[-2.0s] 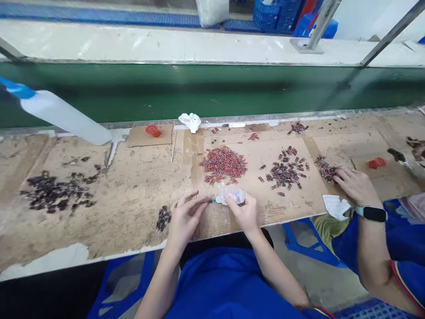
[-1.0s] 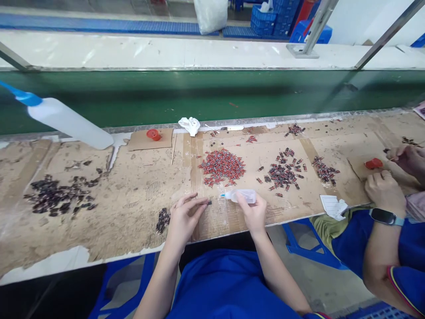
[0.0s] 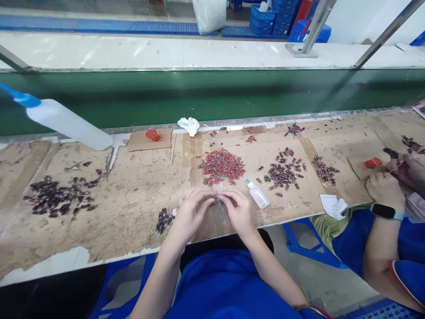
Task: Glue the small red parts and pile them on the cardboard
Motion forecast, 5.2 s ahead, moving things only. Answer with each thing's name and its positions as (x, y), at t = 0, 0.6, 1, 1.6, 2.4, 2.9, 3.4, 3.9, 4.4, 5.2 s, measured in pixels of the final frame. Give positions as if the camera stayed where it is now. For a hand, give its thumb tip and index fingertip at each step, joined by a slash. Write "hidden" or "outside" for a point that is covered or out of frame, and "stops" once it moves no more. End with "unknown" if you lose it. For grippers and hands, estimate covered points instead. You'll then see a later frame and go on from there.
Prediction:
small glue bottle with teal nozzle: (258, 195) (258, 195) (258, 195) (258, 195) (260, 191) (256, 192) (233, 165) (245, 171) (248, 186) (239, 195)
small black plastic part: hidden hidden hidden hidden hidden hidden hidden (175, 224) (203, 210) (205, 208)
left hand: (213, 199)/(216, 197) (211, 203)/(212, 202) (214, 206)/(217, 203) (218, 205)/(219, 203) (171, 214)/(174, 217) (171, 210)/(174, 209) (167, 220)/(176, 221) (170, 217)/(172, 226) (198, 204)/(208, 210) (200, 207)/(206, 203)
right hand: (222, 194)/(216, 196) (217, 198)/(216, 199) (218, 200)/(218, 203) (222, 203)/(219, 203) (254, 195)/(259, 190) (258, 187)/(255, 191) (242, 155)/(230, 160) (256, 162)/(242, 166) (258, 176)/(248, 181) (236, 192)/(237, 197)

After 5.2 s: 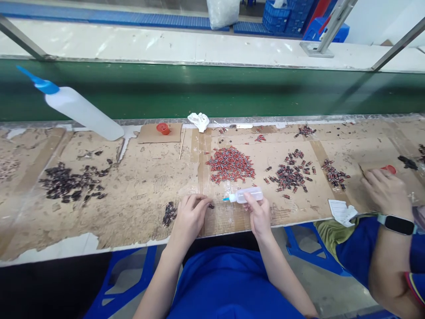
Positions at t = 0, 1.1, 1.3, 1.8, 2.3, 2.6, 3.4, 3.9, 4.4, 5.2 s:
small glue bottle with teal nozzle: (246, 195) (234, 200) (236, 199) (235, 199) (279, 196) (282, 193) (258, 192) (255, 200) (245, 208) (249, 221)
small black plastic part: (211, 206) (213, 204) (213, 204) (213, 204) (213, 205) (215, 201) (219, 200) (223, 201) (225, 205) (227, 212)
small red part: hidden hidden hidden hidden hidden hidden (240, 192) (240, 193) (228, 204) (231, 212)
left hand: (206, 204)/(211, 201) (212, 206)/(211, 202) (211, 205)/(211, 203) (211, 205)/(212, 204) (209, 204)/(211, 205) (211, 203)/(214, 201) (216, 203)/(220, 200) (221, 204)/(223, 201) (223, 207)/(226, 204) (231, 214)/(230, 212)
right hand: (244, 192)/(244, 196) (229, 197)/(230, 199) (233, 196)/(232, 199) (231, 196)/(231, 199) (282, 192)/(278, 190) (263, 188)/(267, 185) (244, 191)/(245, 183) (240, 197)/(238, 198) (229, 202)/(227, 207) (228, 212)/(231, 212)

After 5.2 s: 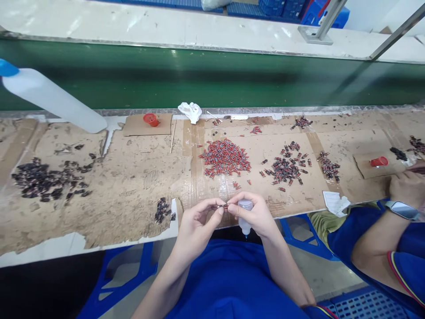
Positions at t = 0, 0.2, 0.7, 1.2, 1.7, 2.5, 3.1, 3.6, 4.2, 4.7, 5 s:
small glue bottle with teal nozzle: (245, 215) (250, 212) (285, 201) (281, 191) (272, 189) (261, 188) (246, 193) (232, 194) (233, 192) (235, 193) (240, 195)
small black plastic part: hidden hidden hidden hidden hidden (165, 197) (209, 198) stops
left hand: (226, 208)/(225, 206) (230, 211)/(229, 208) (240, 190)/(242, 189) (176, 206)/(178, 205) (170, 215)/(175, 221) (167, 196)/(169, 197) (208, 199)/(211, 196) stops
right hand: (223, 207)/(226, 207) (228, 211)/(231, 199) (288, 186)/(297, 171) (288, 178)/(282, 175) (283, 177)/(267, 184) (267, 182)/(262, 185) (240, 189)/(241, 191) (225, 191)/(226, 196) (226, 191)/(226, 195) (229, 190)/(229, 196) (237, 198)/(245, 188)

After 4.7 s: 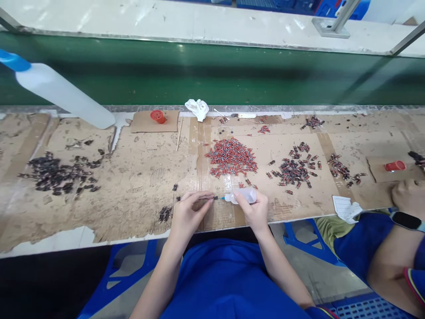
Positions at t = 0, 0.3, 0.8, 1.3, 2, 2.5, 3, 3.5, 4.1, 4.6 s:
small glue bottle with teal nozzle: (242, 196) (247, 198) (246, 214) (246, 214) hidden hidden hidden hidden (259, 207) (258, 201)
small black plastic part: (215, 198) (214, 197) (216, 194) (218, 195) (221, 192) (222, 192) (226, 189) (226, 189) hidden hidden
small red part: hidden hidden (242, 187) (241, 188) (228, 185) (225, 188) (227, 187) (227, 188) hidden hidden
left hand: (211, 199)/(213, 196) (212, 199)/(214, 195) (209, 197)/(213, 197) (216, 196)/(218, 194) (218, 194)/(215, 188) (218, 195)/(219, 190) (229, 191)/(223, 187) (228, 192)/(220, 183) (264, 190)/(269, 187) (190, 182)/(183, 182)
right hand: (235, 192)/(235, 198) (243, 200)/(252, 191) (254, 187)/(252, 191) (243, 195)/(233, 187) (231, 188)/(227, 186) (226, 191)/(224, 191) (229, 189)/(228, 191) (229, 189)/(226, 191) (247, 209)/(249, 190) (249, 207)/(252, 193)

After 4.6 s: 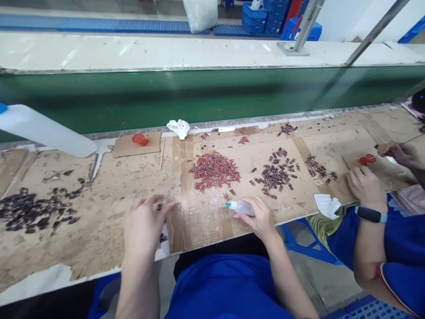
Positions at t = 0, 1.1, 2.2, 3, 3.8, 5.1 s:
small glue bottle with teal nozzle: (240, 207) (228, 205) (227, 204) (207, 208) stops
small black plastic part: hidden (205, 206) (205, 206) (176, 203) (196, 208) (211, 209)
small red part: hidden hidden hidden hidden (233, 191) (213, 208)
left hand: (173, 198)/(167, 199) (200, 208)/(201, 201) (200, 208)/(203, 204) (174, 206)/(171, 202) (195, 211)/(197, 206) (207, 213)/(214, 211)
right hand: (233, 215)/(236, 201) (223, 203)/(223, 207) (223, 202)/(223, 206) (205, 211)/(205, 206) (236, 189)/(233, 193) (215, 209)/(211, 209)

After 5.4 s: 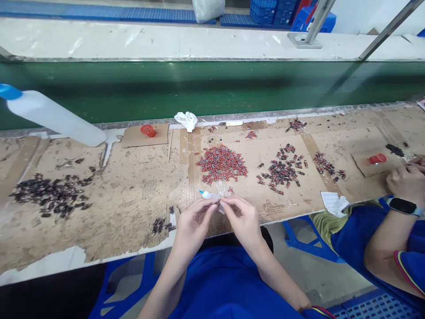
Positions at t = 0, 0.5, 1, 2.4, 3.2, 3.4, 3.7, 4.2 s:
small glue bottle with teal nozzle: (215, 201) (215, 201) (215, 201) (232, 198) (229, 196) (232, 195) (228, 196) (237, 198)
left hand: (218, 206)/(221, 203) (224, 206)/(226, 204) (167, 206)/(169, 209) (202, 208)/(203, 201) (202, 205)/(204, 202) stops
right hand: (222, 203)/(215, 204) (225, 204)/(219, 204) (241, 195)/(243, 186) (226, 197)/(225, 199) (226, 193)/(224, 198) (227, 193)/(226, 199) (223, 194)/(223, 199) (233, 199)/(242, 190)

